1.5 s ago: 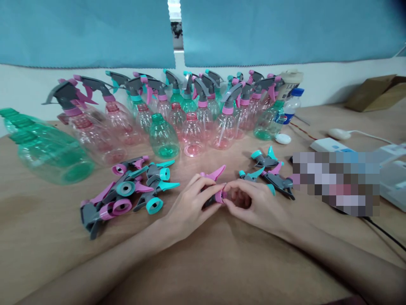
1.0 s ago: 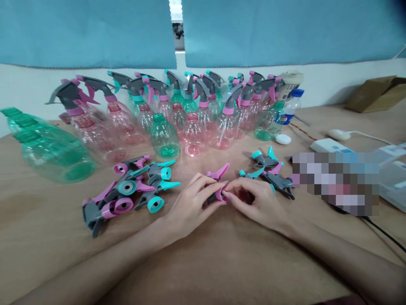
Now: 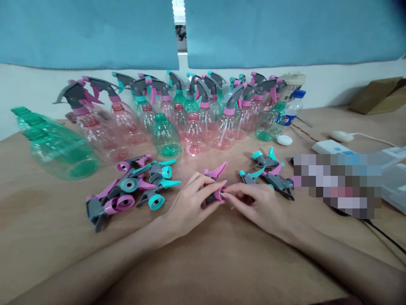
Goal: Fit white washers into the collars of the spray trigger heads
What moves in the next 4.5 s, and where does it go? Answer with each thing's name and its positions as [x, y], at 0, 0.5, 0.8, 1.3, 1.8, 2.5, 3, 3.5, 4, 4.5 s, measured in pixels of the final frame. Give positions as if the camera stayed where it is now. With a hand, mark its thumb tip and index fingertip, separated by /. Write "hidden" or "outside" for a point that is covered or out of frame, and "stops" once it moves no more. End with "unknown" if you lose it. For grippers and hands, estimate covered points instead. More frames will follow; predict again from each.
pink and grey spray trigger head: [214, 194] [160, 179] [121, 181] [138, 184] [135, 172] stops
teal and grey spray trigger head: [273, 183] [273, 183] [273, 183] [273, 183] [251, 184] [223, 180] [223, 179] [204, 186] [205, 189] [209, 193]
teal and grey spray trigger head: [265, 160] [265, 160] [265, 160] [265, 160] [264, 155] [257, 156] [242, 167] [246, 178] [257, 170] [257, 170]
pink and grey spray trigger head: [284, 180] [284, 180] [284, 180] [284, 180] hidden hidden [289, 179] [292, 180] [281, 183] [281, 183]
left hand: [222, 200]/[227, 185] [171, 183]/[171, 168] [131, 186]/[132, 167] [153, 191]/[157, 173] [243, 176]/[246, 170] [224, 179]/[225, 171] [230, 187]/[229, 177] [211, 192]/[215, 178] [212, 195]/[216, 182] [219, 200]/[220, 189]
right hand: [227, 195]/[222, 195] [226, 199]/[223, 194] [223, 202]/[220, 199] [222, 202]/[221, 204] [258, 152]/[262, 144] [254, 158]/[259, 151] [239, 171]/[238, 164] [233, 184]/[242, 180] [232, 186]/[230, 184] [217, 213]/[216, 194]

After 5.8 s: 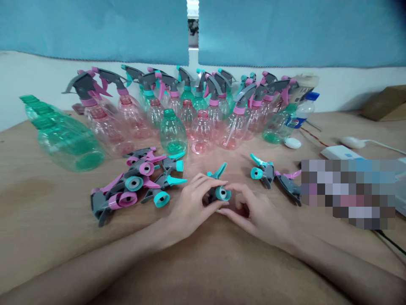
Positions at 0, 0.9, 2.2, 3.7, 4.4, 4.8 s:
white washer: [223, 193] [224, 194] [228, 198] [226, 194] [235, 186] [236, 191]
left hand: [227, 201]/[229, 187] [223, 199]/[231, 189] [225, 204]/[231, 195] [222, 200]/[231, 192] [222, 196]/[226, 184] [225, 201]/[232, 188]
right hand: [225, 210]/[225, 194] [226, 206]/[228, 192] [225, 211]/[230, 199] [224, 205]/[231, 199] [234, 190]/[232, 180] [235, 190]/[233, 193]

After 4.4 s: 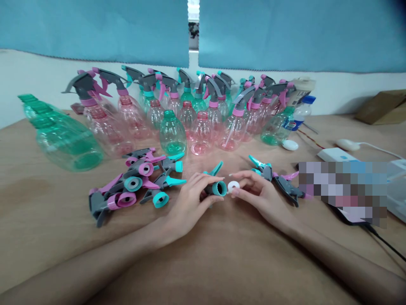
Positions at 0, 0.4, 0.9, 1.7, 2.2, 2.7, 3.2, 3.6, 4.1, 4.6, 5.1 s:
teal and grey spray trigger head: [214, 188] [218, 192] [221, 197] [220, 198] [219, 198] [220, 199] [218, 196] [216, 191] [218, 195] [216, 191] [212, 187]
white washer: [233, 186] [235, 192] [229, 198] [229, 199] [227, 200] [228, 201] [226, 197] [223, 191] [221, 190] [220, 189] [218, 188]
left hand: [221, 197]/[225, 185] [224, 202]/[231, 188] [229, 208]/[235, 193] [229, 209]/[233, 192] [228, 207]/[232, 195] [230, 207]/[234, 193] [226, 204]/[231, 191] [222, 197]/[228, 187] [227, 202]/[231, 192] [225, 198]/[228, 186] [221, 197]/[222, 181]
right hand: [233, 191]/[231, 181] [234, 191]/[232, 194] [228, 201]/[239, 194] [236, 204]/[236, 194] [234, 206]/[234, 195] [236, 207]/[232, 190] [231, 199]/[232, 182] [231, 204]/[234, 194] [223, 215]/[226, 193] [227, 215]/[225, 194] [239, 198]/[244, 177]

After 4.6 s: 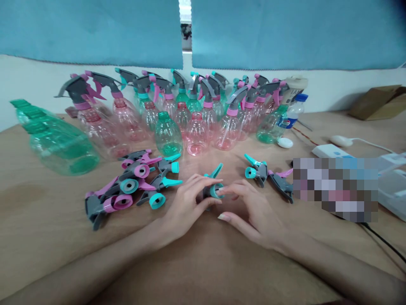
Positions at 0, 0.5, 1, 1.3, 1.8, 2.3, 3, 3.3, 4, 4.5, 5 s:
teal and grey spray trigger head: [212, 191] [208, 187] [151, 183] [156, 185] [148, 177] [147, 179] hidden hidden hidden hidden hidden
teal and grey spray trigger head: [259, 171] [259, 171] [259, 171] [259, 171] [259, 171] [256, 171] [220, 181] [217, 185] [215, 196] [205, 175] [204, 177]
pink and grey spray trigger head: [282, 184] [282, 184] [282, 184] [282, 184] [282, 184] [274, 171] [237, 168] [230, 170] [221, 169] [227, 168] [210, 221]
left hand: [220, 197]/[223, 185] [217, 196]/[217, 181] [149, 197]/[155, 177] [152, 207]/[157, 188] [186, 197]/[192, 186] [256, 181]/[252, 171] [165, 176]/[160, 158] [157, 189]/[155, 167] [209, 203]/[213, 192] [209, 196]/[215, 183] [221, 235]/[219, 211]
right hand: [222, 214]/[220, 193] [234, 197]/[238, 176] [224, 202]/[225, 185] [220, 206]/[218, 196] [225, 197]/[221, 192] [263, 169]/[275, 171] [218, 203]/[215, 177] [216, 202]/[212, 182] [222, 199]/[219, 182] [235, 175]/[231, 169] [215, 238]/[215, 225]

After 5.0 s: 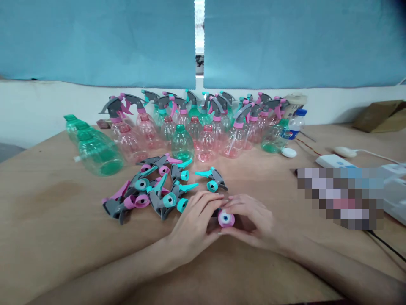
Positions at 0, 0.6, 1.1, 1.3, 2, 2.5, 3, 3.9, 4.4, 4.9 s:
pink and grey spray trigger head: [220, 218] [215, 206] [215, 210] [217, 211] [220, 213] [220, 214] [221, 214] [218, 207] [217, 205] [216, 203]
white washer: [226, 218] [220, 203] [221, 209] [223, 210] [226, 213] [227, 214] [228, 215] [229, 213] [234, 197] [236, 189]
left hand: [230, 229]/[229, 207] [221, 211]/[224, 198] [225, 213]/[224, 204] [229, 217]/[226, 207] [225, 218]/[226, 210] [220, 217]/[227, 211] [224, 219]/[229, 211] [224, 212]/[226, 204] [226, 211]/[224, 201] [225, 209]/[223, 199]
right hand: [225, 231]/[226, 218] [230, 215]/[235, 199] [224, 226]/[221, 205] [225, 225]/[222, 209] [224, 221]/[224, 212] [225, 221]/[224, 218] [225, 221]/[234, 222] [226, 223]/[232, 215] [235, 202]/[231, 199] [239, 195]/[234, 187]

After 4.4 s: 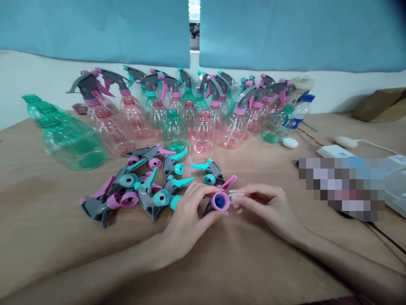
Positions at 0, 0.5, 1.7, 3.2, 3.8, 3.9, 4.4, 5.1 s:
pink and grey spray trigger head: [215, 202] [214, 201] [216, 207] [217, 208] [217, 211] [217, 211] [220, 210] [128, 167]
white washer: [235, 195] [237, 186] [225, 206] [225, 206] [225, 209] [225, 209] [226, 209] [135, 163]
left hand: [225, 210]/[223, 198] [224, 208]/[222, 196] [227, 213]/[230, 201] [226, 211]/[229, 199] [229, 215]/[230, 202] [228, 215]/[231, 202] [230, 218]/[233, 198] [144, 173]/[139, 152]
right hand: [236, 200]/[231, 197] [241, 192]/[235, 183] [234, 211]/[229, 205] [230, 210]/[231, 208] [231, 213]/[225, 207] [232, 212]/[227, 207] [229, 222]/[224, 212] [234, 211]/[233, 201]

